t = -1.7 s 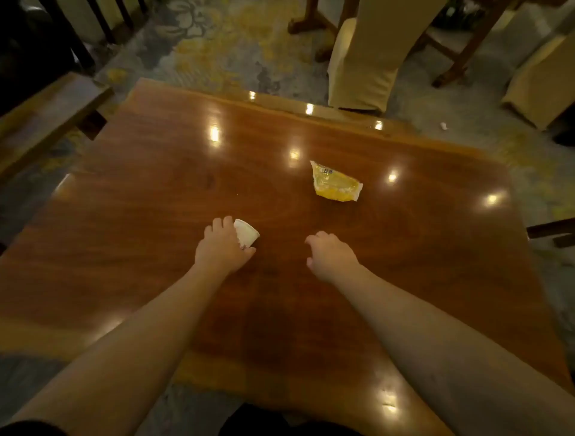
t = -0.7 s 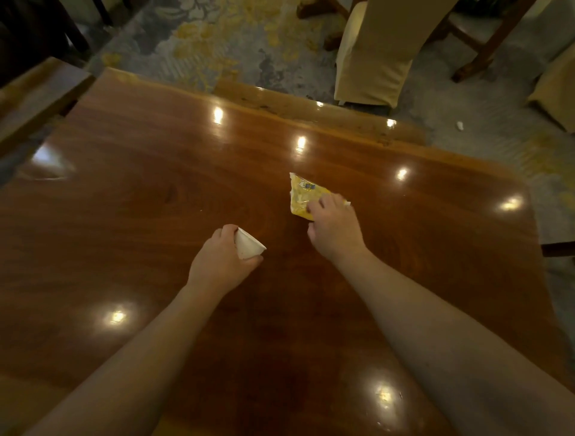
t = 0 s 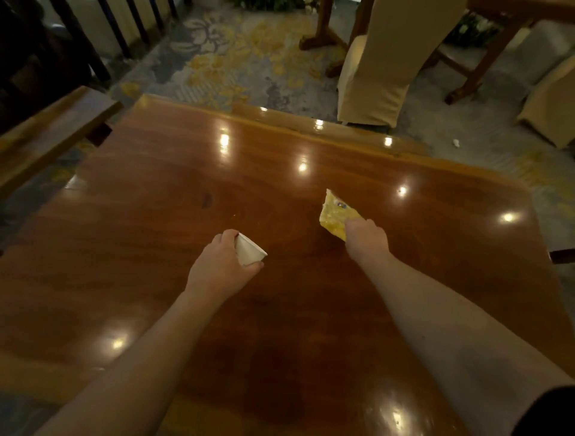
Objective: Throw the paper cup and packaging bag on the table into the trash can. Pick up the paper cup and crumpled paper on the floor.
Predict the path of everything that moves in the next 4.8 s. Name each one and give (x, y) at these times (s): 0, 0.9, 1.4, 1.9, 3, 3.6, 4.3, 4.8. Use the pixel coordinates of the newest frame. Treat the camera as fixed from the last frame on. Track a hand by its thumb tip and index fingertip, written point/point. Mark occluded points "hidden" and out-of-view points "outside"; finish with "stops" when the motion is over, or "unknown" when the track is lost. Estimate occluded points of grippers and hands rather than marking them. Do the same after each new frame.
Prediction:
plain white paper cup: (248, 251) (390, 297) outside outside outside outside hidden hidden
yellow packaging bag: (340, 217) (475, 300) outside outside outside outside outside hidden
left hand: (263, 262)/(236, 230) (412, 326)/(377, 267) outside outside outside outside outside outside
right hand: (355, 240)/(349, 230) (514, 345)/(513, 338) outside outside outside outside outside outside

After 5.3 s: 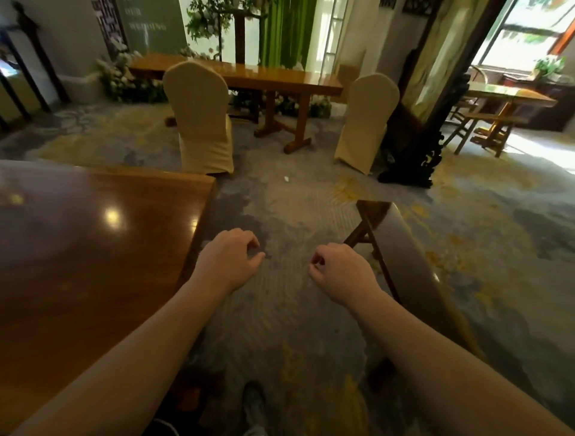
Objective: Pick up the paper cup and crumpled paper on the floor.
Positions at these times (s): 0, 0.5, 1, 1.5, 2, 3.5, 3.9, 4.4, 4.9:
paper cup with red print: hidden hidden hidden (202, 218) (202, 218) (229, 189) (247, 147) (267, 141) (271, 168)
left hand: (265, 253)/(260, 245) (269, 175)/(266, 172) (266, 150)/(263, 147) (245, 157)/(241, 158) (228, 172)/(225, 175) (235, 188)/(226, 192) (252, 146)/(243, 149) (270, 141)/(263, 144) (274, 169)/(268, 170)
right hand: (309, 263)/(314, 265) (304, 175)/(307, 178) (294, 145)/(296, 147) (264, 139)/(265, 141) (239, 158)/(240, 160) (246, 189)/(246, 192) (262, 148)/(262, 150) (282, 144)/(283, 146) (285, 171)/(285, 171)

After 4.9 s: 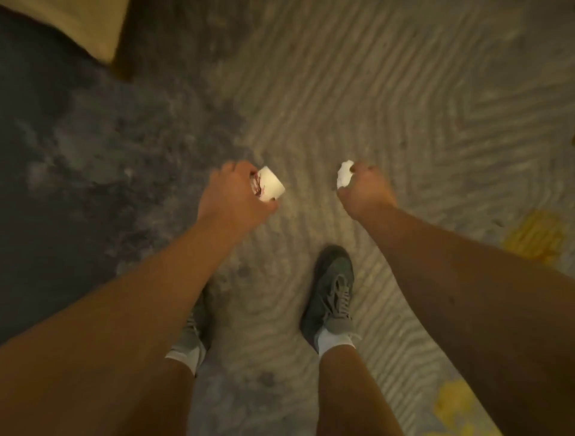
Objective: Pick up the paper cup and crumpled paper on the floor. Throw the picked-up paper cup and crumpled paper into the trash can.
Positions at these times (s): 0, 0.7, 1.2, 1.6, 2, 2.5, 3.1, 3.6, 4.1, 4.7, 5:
paper cup with red print: (266, 185) (221, 178) hidden hidden hidden hidden hidden hidden hidden hidden outside
crumpled white paper: (345, 174) (321, 186) hidden hidden hidden hidden hidden hidden hidden outside outside
left hand: (278, 202)/(253, 174) (248, 201)/(206, 169) unknown
right hand: (341, 187)/(353, 170) (325, 196)/(325, 181) unknown

